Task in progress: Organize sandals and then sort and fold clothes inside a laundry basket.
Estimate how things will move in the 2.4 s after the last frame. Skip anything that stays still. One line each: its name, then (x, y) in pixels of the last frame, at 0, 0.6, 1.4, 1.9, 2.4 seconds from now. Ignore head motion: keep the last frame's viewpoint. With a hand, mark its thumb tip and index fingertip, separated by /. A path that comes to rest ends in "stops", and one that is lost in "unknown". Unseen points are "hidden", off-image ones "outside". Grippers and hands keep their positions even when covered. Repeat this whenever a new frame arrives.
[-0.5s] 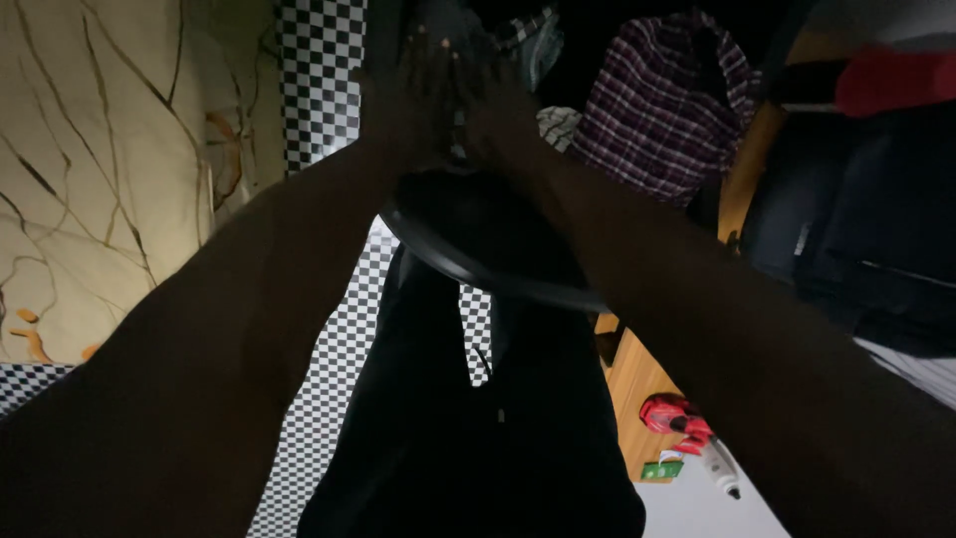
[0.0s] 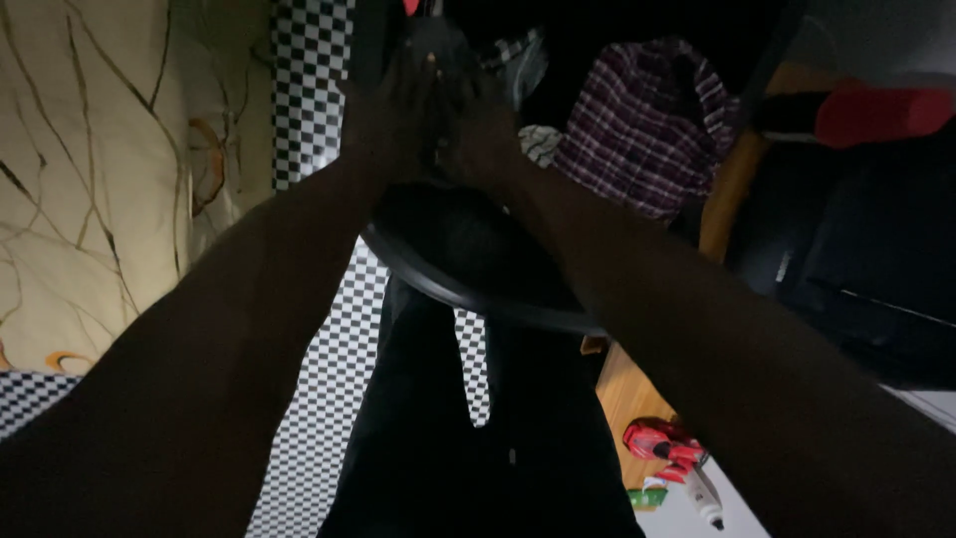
purple plaid shirt: (647, 129) (661, 121) (624, 152) (614, 152) (615, 153)
left hand: (436, 161)/(434, 69) (554, 127)/(566, 29) (625, 148)/(631, 99) (623, 149)/(627, 98) (597, 168)/(626, 103)
right hand: (436, 142)/(434, 80) (599, 132)/(617, 96) (634, 142)/(666, 117) (619, 144)/(656, 116) (616, 142)/(653, 118)

